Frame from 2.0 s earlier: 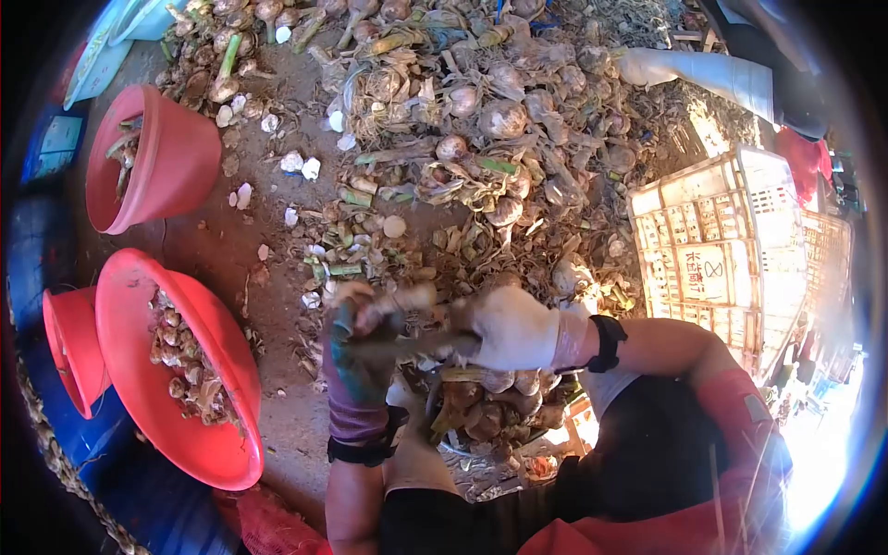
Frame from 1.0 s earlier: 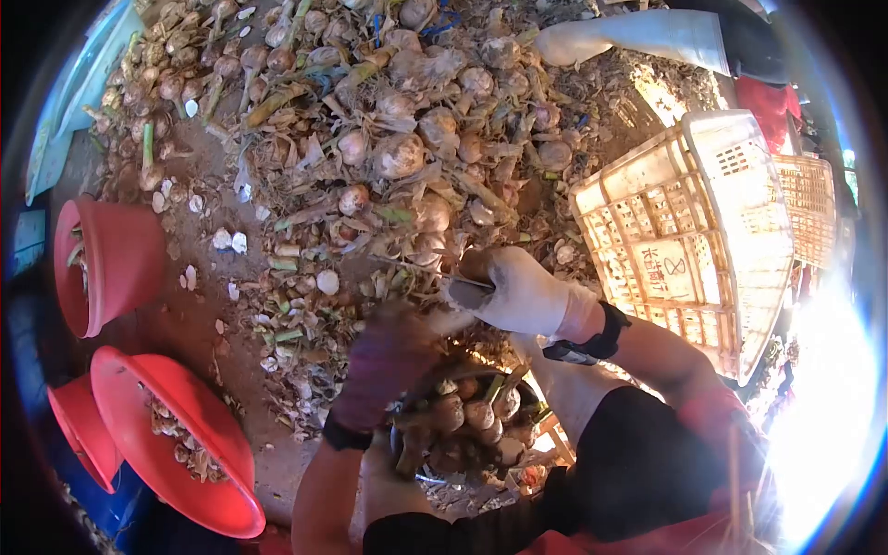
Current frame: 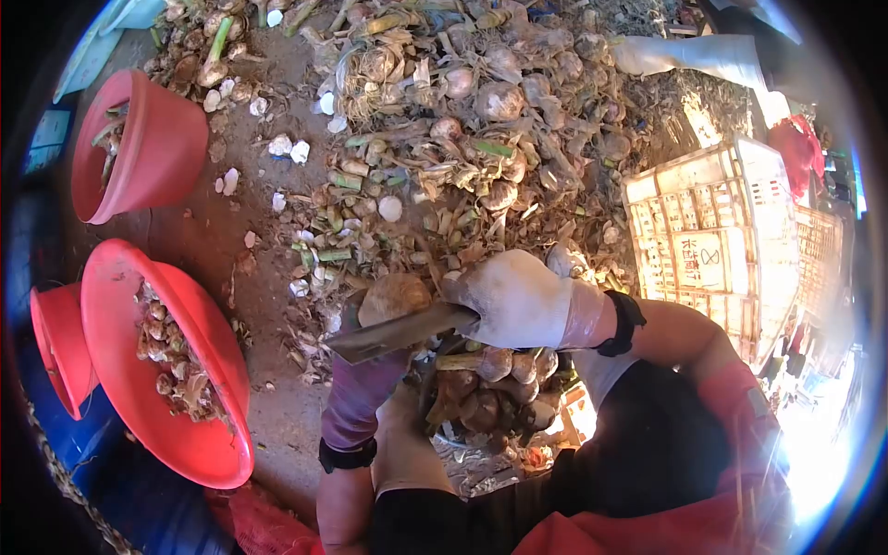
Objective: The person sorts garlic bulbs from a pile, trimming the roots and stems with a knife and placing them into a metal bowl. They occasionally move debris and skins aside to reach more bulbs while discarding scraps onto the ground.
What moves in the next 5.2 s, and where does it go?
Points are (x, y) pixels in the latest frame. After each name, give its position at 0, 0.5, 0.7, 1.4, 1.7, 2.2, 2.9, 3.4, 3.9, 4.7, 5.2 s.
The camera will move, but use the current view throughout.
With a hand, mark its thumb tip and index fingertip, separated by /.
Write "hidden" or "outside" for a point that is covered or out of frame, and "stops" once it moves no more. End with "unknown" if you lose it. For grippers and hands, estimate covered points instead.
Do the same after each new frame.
knife: (416, 326) (430, 340) (438, 335) (567, 155) (569, 171) (544, 198) (464, 251) (438, 322) (508, 226) (565, 175) (519, 196)
large brownish garlic bulb: (395, 301) (399, 326) (409, 324) (565, 398) hidden hidden hidden hidden hidden hidden hidden
large pale garlic bulb: (499, 196) (499, 196) (499, 196) (499, 196) (485, 200) (461, 224) (430, 277) (413, 296) (534, 423) (534, 397) (534, 397)
left hand: (411, 343)/(381, 292) (427, 357)/(389, 317) (431, 355)/(403, 319) (526, 270)/(535, 233) (486, 205)/(498, 186) (480, 237)/(480, 209) (465, 309)/(431, 247) (434, 330)/(410, 291) (559, 435)/(559, 378) (312, 271)/(323, 250) (351, 233)/(310, 215)
right hand: (467, 322)/(462, 302) (474, 327)/(460, 308) (466, 316)/(463, 297) (567, 193)/(565, 185) (577, 205)/(571, 199) (560, 226)/(558, 221) (492, 278)/(500, 271) (488, 319)/(480, 295) (515, 265)/(520, 249) (568, 202)/(568, 201) (535, 225)/(539, 225)

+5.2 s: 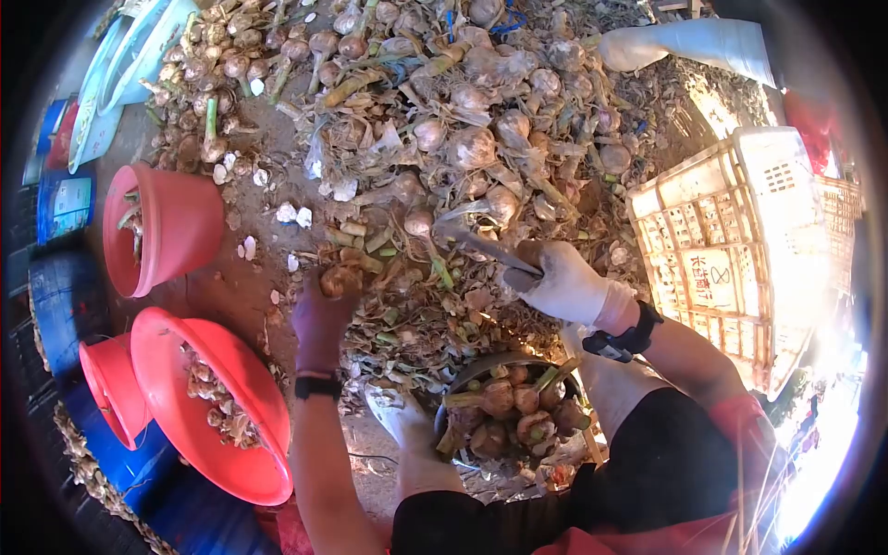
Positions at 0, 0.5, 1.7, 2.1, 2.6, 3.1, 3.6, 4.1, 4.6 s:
knife: (493, 250) (407, 383) (406, 345) (469, 228) (538, 207) (443, 329) (418, 368) (426, 326) (472, 307)
garlic bulb with green stem: (340, 282) (385, 358) (399, 376) (488, 455) (488, 441) (488, 441) (488, 441) (488, 441) hidden
small pinkish garlic bulb: (418, 222) (418, 222) (418, 222) (418, 222) (421, 221) (414, 323) (382, 366) (346, 368) (480, 480)
left hand: (354, 292)/(319, 278) (405, 391)/(366, 345) (373, 389)/(373, 353) (466, 477)/(472, 438) (426, 243)/(405, 216) (418, 356)/(398, 299) (407, 378)/(403, 358) (379, 369)/(363, 336) (481, 485)/(507, 449)
right hand: (509, 279)/(517, 275) (451, 373)/(441, 350) (438, 347)/(444, 329) (476, 276)/(485, 268) (541, 247)/(543, 228) (484, 333)/(484, 310) (455, 362)/(449, 344) (456, 347)/(460, 327) (487, 321)/(495, 311)

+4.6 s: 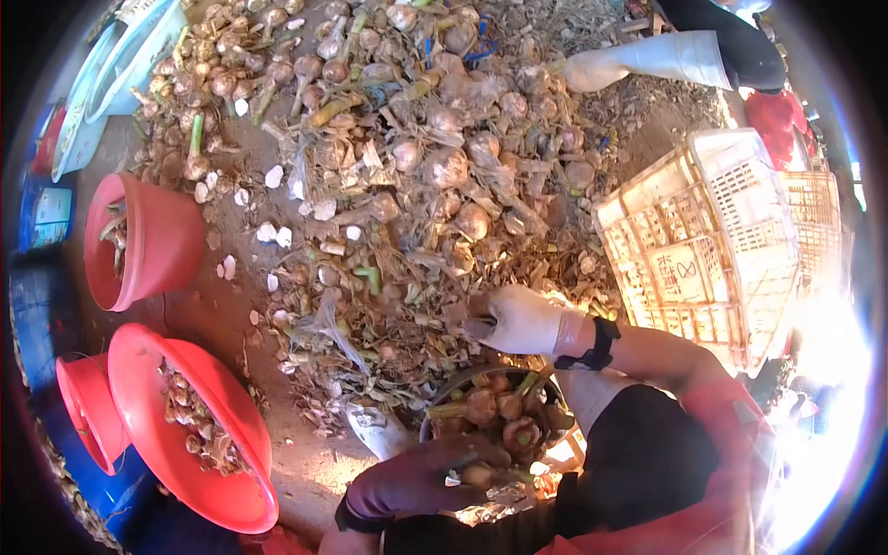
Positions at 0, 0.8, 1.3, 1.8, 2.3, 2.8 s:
knife: (451, 316) (446, 301) (424, 354) (416, 396) (456, 304) (417, 316)
small garlic bulb with long dry stem: (383, 207) (406, 285) (389, 356) (328, 345) (403, 405) (411, 459)
left hand: (477, 485)/(498, 447) (418, 311)/(400, 277) (416, 378)/(398, 354) (321, 357)/(325, 333) (416, 416)/(411, 379) (420, 473)/(412, 436)
right hand: (467, 328)/(473, 319) (482, 306)/(484, 293) (459, 328)/(462, 312) (445, 386)/(448, 374) (453, 320)/(462, 305) (549, 371)/(555, 364)

